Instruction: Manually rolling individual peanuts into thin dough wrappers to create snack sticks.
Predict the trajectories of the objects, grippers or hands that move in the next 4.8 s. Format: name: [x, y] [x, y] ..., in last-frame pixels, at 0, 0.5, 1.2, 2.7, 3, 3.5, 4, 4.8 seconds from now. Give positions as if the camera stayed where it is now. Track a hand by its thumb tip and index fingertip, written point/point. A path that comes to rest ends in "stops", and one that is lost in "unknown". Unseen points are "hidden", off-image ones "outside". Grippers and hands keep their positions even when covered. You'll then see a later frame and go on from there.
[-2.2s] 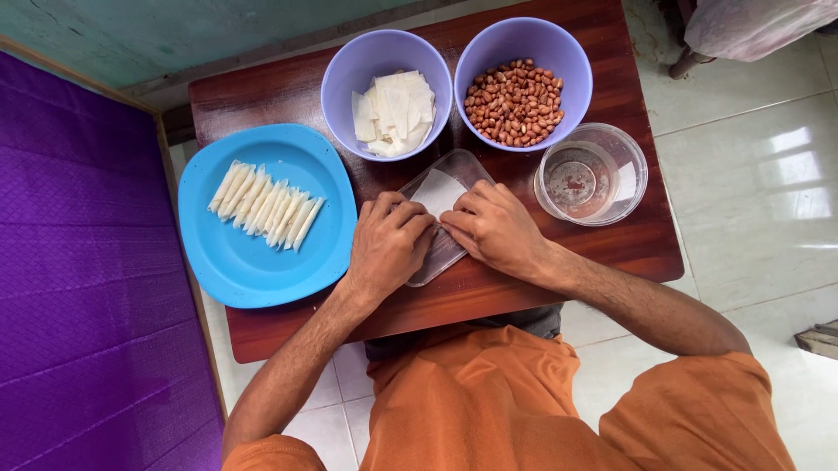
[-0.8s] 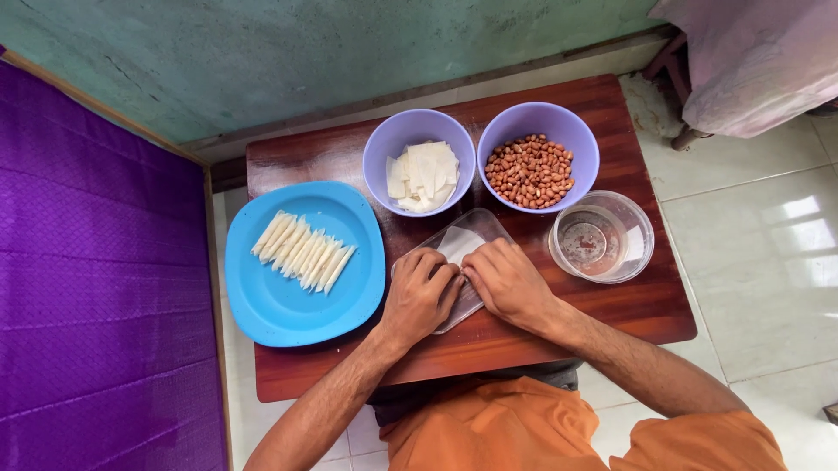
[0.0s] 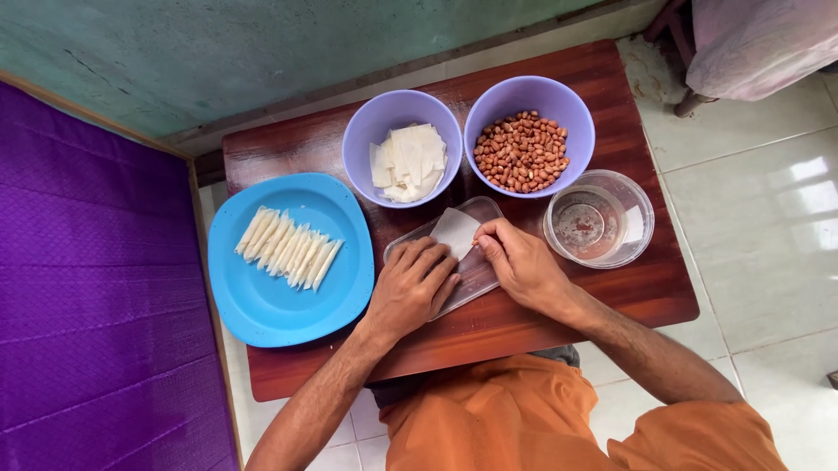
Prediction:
right hand: [480, 240]/[475, 239] [468, 250]/[464, 245] [462, 262]/[458, 257] stops

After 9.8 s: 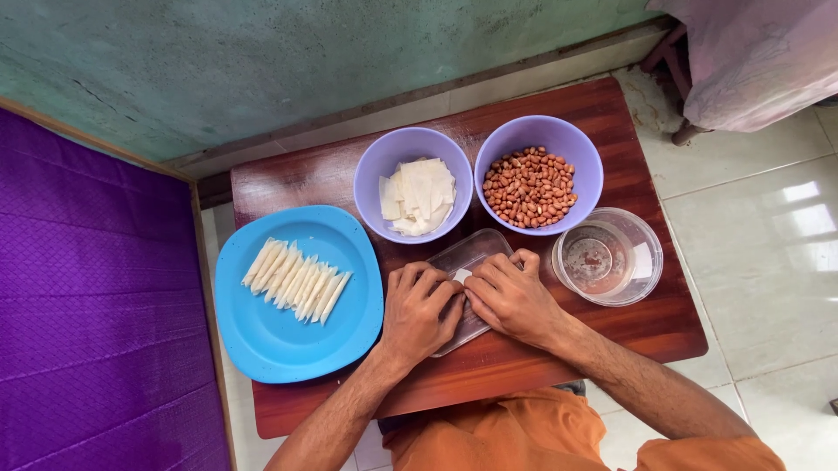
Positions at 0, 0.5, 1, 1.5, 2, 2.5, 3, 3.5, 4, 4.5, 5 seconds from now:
thin white dough wrapper: [462, 277] [462, 278] [462, 277] [461, 276] [468, 278] [456, 266] [479, 249] [507, 243] [526, 226] [562, 208] [556, 214]
left hand: [460, 290]/[459, 289] [460, 289]/[456, 288] [458, 286]/[458, 284] [459, 284]/[457, 281] [467, 287]/[469, 277] [460, 272]/[444, 224] [477, 252]/[461, 203] [509, 265]/[505, 234] [534, 237]/[526, 206] [568, 220]/[558, 183] [561, 214]/[551, 167]
right hand: [469, 289]/[470, 286] [468, 289]/[470, 287] [469, 286]/[469, 284] [468, 284]/[466, 279] [472, 290]/[470, 286] [492, 262]/[470, 256] [488, 251]/[483, 245] [515, 248]/[515, 241] [542, 241]/[531, 224] [562, 230]/[575, 199] [574, 260]/[600, 194]

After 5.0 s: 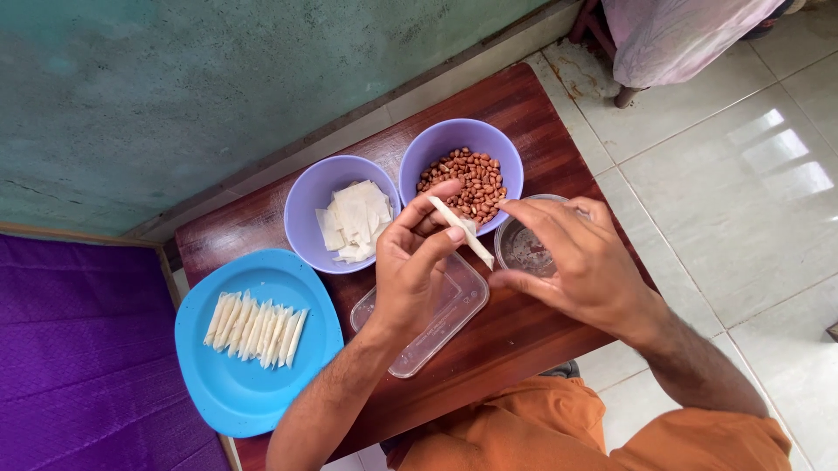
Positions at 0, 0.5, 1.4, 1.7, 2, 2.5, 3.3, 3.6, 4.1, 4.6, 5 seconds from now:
thin white dough wrapper: [462, 230] [462, 227] [466, 235] [462, 231] [468, 225] [471, 216] [469, 222] [475, 218] [477, 217] [492, 222] [493, 229]
left hand: [462, 232]/[452, 183] [460, 231]/[452, 178] [465, 243]/[451, 181] [462, 239]/[446, 179] [467, 231]/[445, 175] [470, 222]/[443, 180] [473, 223]/[462, 176] [474, 223]/[459, 178] [476, 228]/[453, 186] [495, 233]/[472, 193] [504, 243]/[480, 198]
right hand: [492, 271]/[500, 202] [527, 255]/[517, 237] [507, 242]/[492, 236] [495, 232]/[481, 223] [494, 235]/[480, 217] [496, 229]/[469, 213] [524, 222]/[509, 211] [509, 234]/[500, 215] [484, 240]/[485, 218] [492, 219]/[501, 224] [498, 224]/[503, 227]

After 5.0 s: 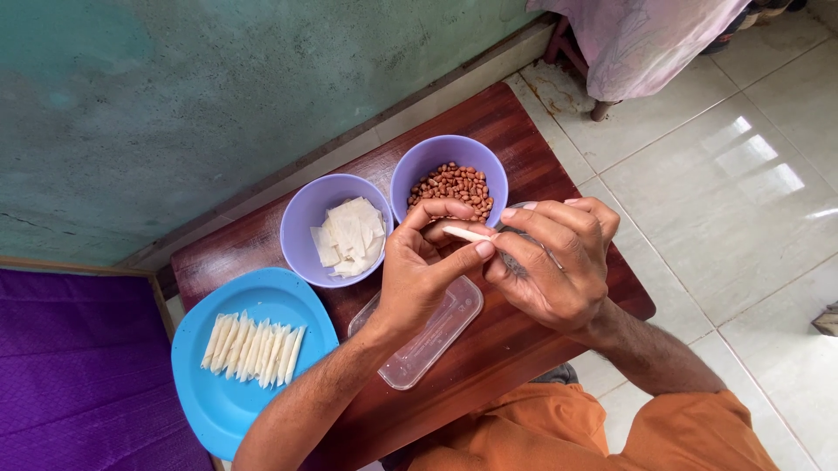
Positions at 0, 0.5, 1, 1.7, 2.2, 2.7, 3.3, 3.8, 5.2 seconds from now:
thin white dough wrapper: [482, 238] [480, 246] [479, 242] [466, 229] [455, 227] [410, 251] [338, 298] [307, 324] [296, 398]
left hand: [493, 251]/[468, 210] [495, 253]/[477, 214] [473, 239]/[462, 203] [458, 229]/[441, 196] [449, 234]/[427, 196] [411, 256]/[384, 223] [352, 303]/[321, 280] [311, 325]/[278, 305] [293, 394]/[224, 290]
right hand: [486, 233]/[491, 235] [485, 243]/[495, 238] [490, 261]/[505, 229] [502, 229]/[494, 231] [497, 211]/[494, 204] [417, 266]/[416, 242] [346, 292]/[341, 297] [312, 328]/[301, 323] [316, 380]/[289, 392]

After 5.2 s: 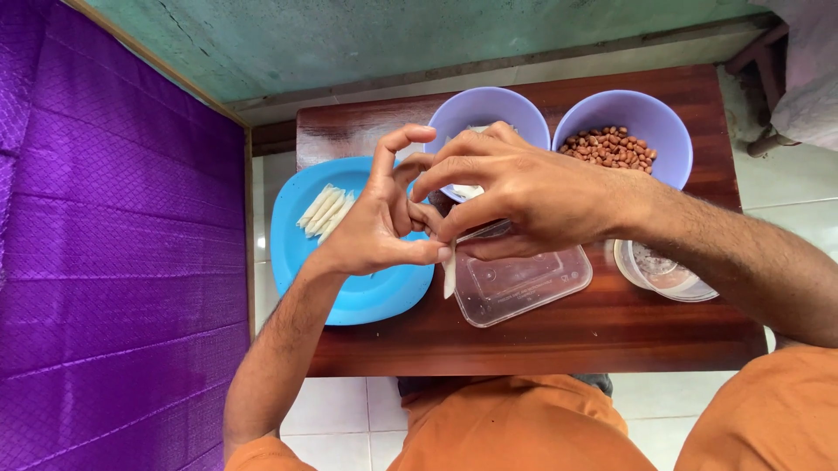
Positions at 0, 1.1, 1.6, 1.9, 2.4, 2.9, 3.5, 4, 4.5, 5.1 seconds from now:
thin white dough wrapper: [449, 262] [347, 244] [363, 263] [365, 264] [365, 260] [365, 259] [364, 258] [365, 258] [381, 259] [381, 259]
thin white dough wrapper: [483, 151] [483, 151] [483, 151] [483, 151] [483, 151] [483, 151] [483, 151] [483, 151] [480, 158] [475, 168]
left hand: [440, 259]/[428, 132] [346, 250]/[340, 243] [365, 267]/[363, 262] [363, 270]/[361, 266] [366, 268]/[362, 266] [366, 266]/[361, 268] [367, 264]/[361, 266] [368, 265]/[361, 266] [394, 231]/[386, 237] [468, 175]/[458, 151]
right hand: [472, 255]/[453, 252] [362, 245]/[360, 237] [383, 256]/[384, 252] [375, 244]/[382, 248] [371, 241]/[377, 244] [369, 236]/[379, 242] [369, 236]/[379, 241] [373, 237]/[382, 240] [469, 165]/[472, 152] [495, 163]/[488, 142]

